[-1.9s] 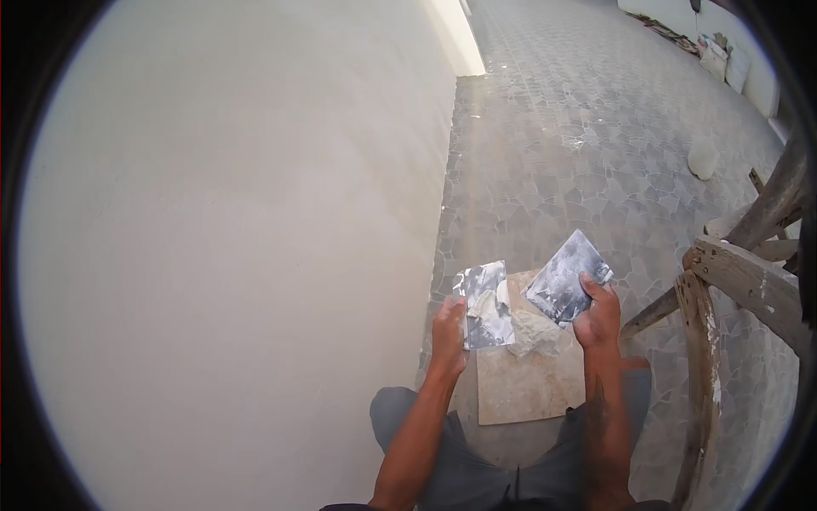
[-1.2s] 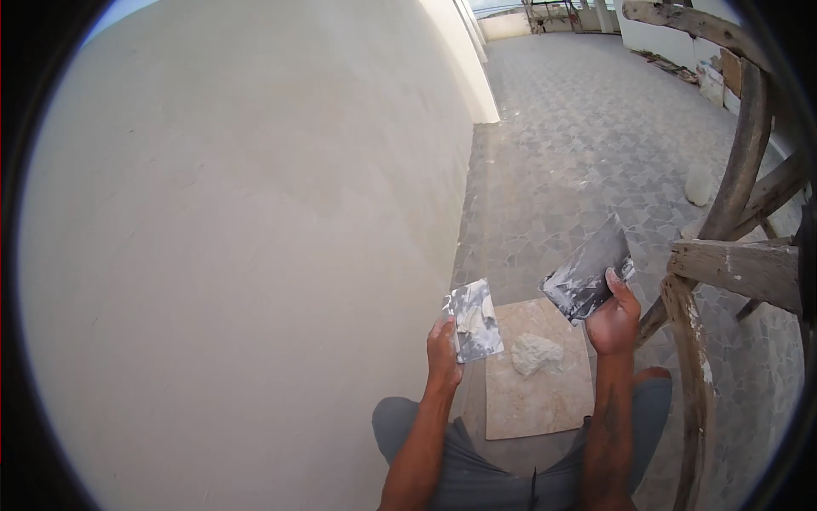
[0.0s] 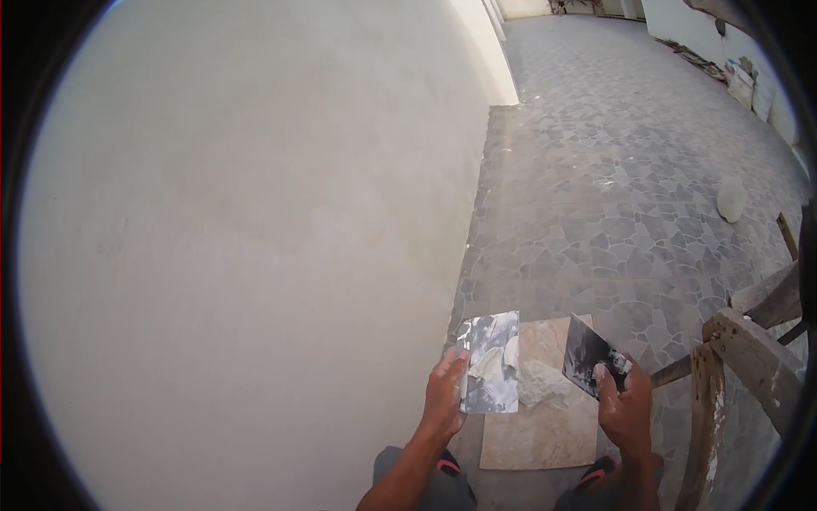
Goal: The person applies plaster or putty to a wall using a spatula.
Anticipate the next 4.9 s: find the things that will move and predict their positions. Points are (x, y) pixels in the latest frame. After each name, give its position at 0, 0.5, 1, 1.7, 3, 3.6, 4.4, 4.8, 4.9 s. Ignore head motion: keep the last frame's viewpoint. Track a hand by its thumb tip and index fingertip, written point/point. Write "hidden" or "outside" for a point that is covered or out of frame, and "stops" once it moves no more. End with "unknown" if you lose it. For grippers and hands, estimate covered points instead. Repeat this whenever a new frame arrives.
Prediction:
metal putty blade: (490, 363) (487, 375) (480, 384) (472, 359) (501, 352) (505, 345) (479, 349) (459, 342) (466, 336)
metal putty blade: (592, 358) (585, 383) (525, 419) (529, 384) (535, 347) (535, 351) (527, 343) (458, 219) (426, 190)
left hand: (463, 352)/(473, 345) (463, 371)/(473, 359) (448, 387)/(462, 372) (464, 380)/(460, 365) (507, 395)/(495, 350) (496, 381)/(501, 352) (471, 378)/(468, 364) (458, 364)/(455, 354) (463, 361)/(460, 352)
right hand: (602, 369)/(601, 363) (602, 402)/(593, 384) (557, 422)/(524, 426) (534, 379)/(535, 367) (539, 333)/(536, 328) (543, 336)/(536, 328) (532, 331)/(526, 322) (464, 204)/(463, 196) (430, 178)/(429, 170)

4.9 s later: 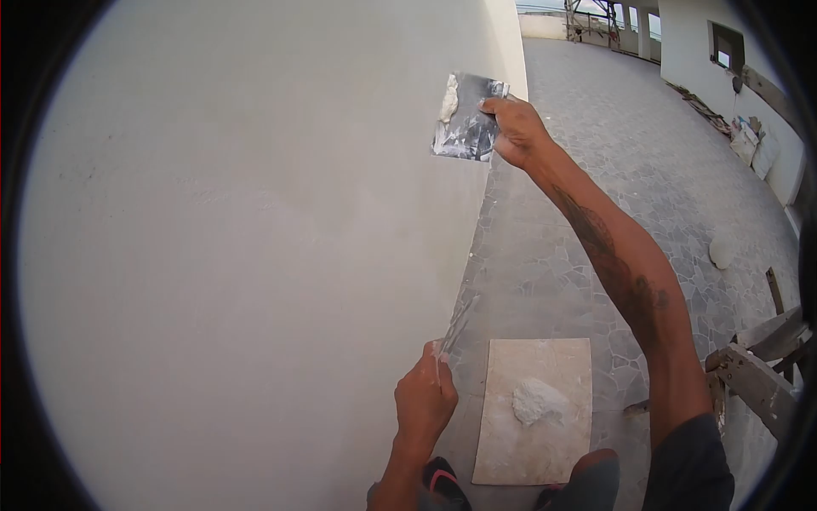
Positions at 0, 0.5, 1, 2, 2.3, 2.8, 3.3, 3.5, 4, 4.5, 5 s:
metal putty blade: (457, 327) (450, 349) (452, 351) (446, 359) (441, 358) (447, 358) (455, 359) (448, 358) (434, 364) (443, 358) (433, 357)
metal putty blade: (467, 118) (418, 73) (409, 84) (432, 74) (416, 79) (390, 98) (387, 164) (436, 99) (411, 102) (433, 108) (397, 103)
left hand: (444, 363)/(441, 348) (444, 369)/(443, 356) (441, 375)/(443, 359) (440, 384)/(438, 369) (430, 385)/(429, 373) (434, 387)/(432, 372) (448, 379)/(444, 368) (439, 382)/(436, 368) (427, 382)/(425, 371) (432, 383)/(429, 367) (426, 377)/(425, 365)
right hand: (481, 103)/(480, 97) (415, 66)/(417, 62) (413, 89)/(406, 84) (431, 71)/(426, 71) (414, 75)/(408, 77) (390, 105)/(391, 91) (395, 172)/(392, 155) (436, 96)/(433, 92) (416, 114)/(412, 95) (430, 102)/(430, 104) (397, 107)/(397, 100)

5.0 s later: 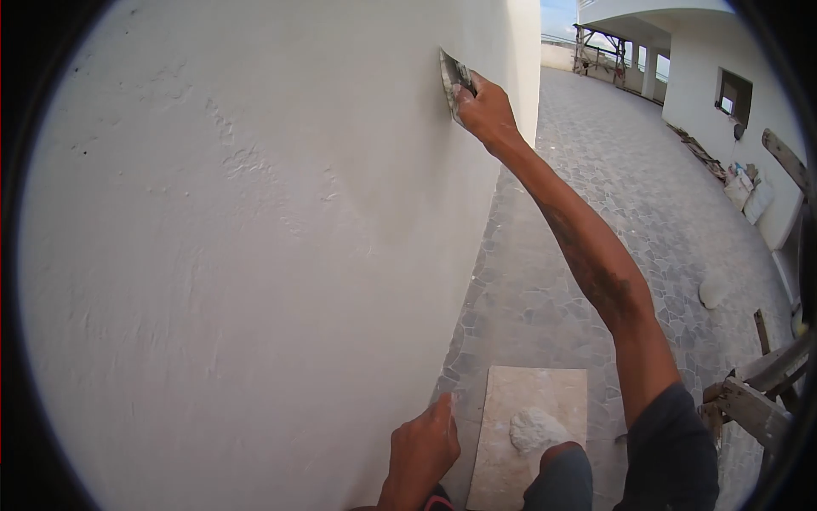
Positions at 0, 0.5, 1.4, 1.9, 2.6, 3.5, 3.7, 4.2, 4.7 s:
metal putty blade: (456, 86) (490, 111) (486, 129) (470, 112) (483, 99) (498, 92) (488, 111) (463, 122) (487, 119)
right hand: (458, 89)/(455, 83) (489, 103)/(487, 103) (488, 130)/(483, 125) (476, 121)/(471, 104) (481, 92)/(473, 88) (500, 85)/(494, 85) (491, 106)/(483, 101) (464, 133)/(462, 113) (490, 116)/(484, 109)

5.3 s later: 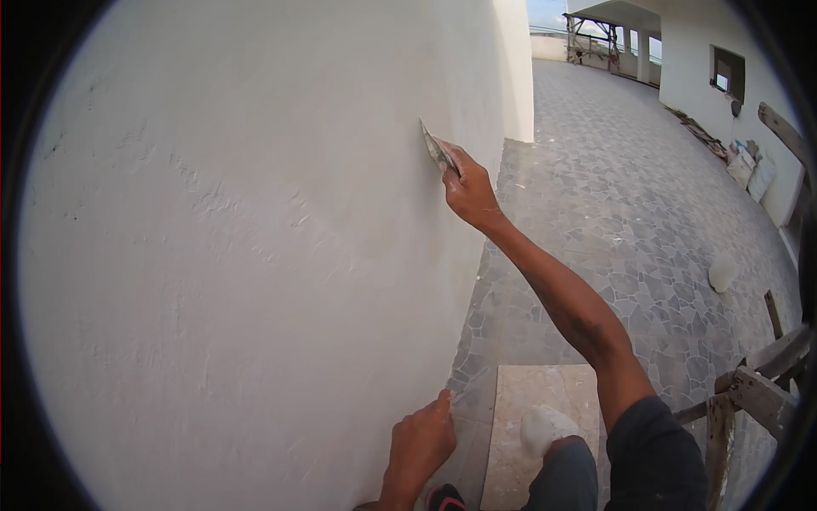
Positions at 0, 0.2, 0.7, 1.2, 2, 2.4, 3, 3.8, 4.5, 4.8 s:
metal putty blade: (438, 149) (471, 137) (461, 142) (478, 116) (439, 60) (408, 88) (461, 91) (457, 79) (401, 140) (425, 180)
right hand: (449, 169)/(436, 142) (473, 141)/(471, 133) (464, 145)/(460, 133) (480, 113)/(475, 108) (440, 56)/(434, 52) (423, 111)/(405, 78) (459, 86)/(456, 83) (460, 87)/(455, 72) (424, 170)/(395, 127) (446, 206)/(426, 173)

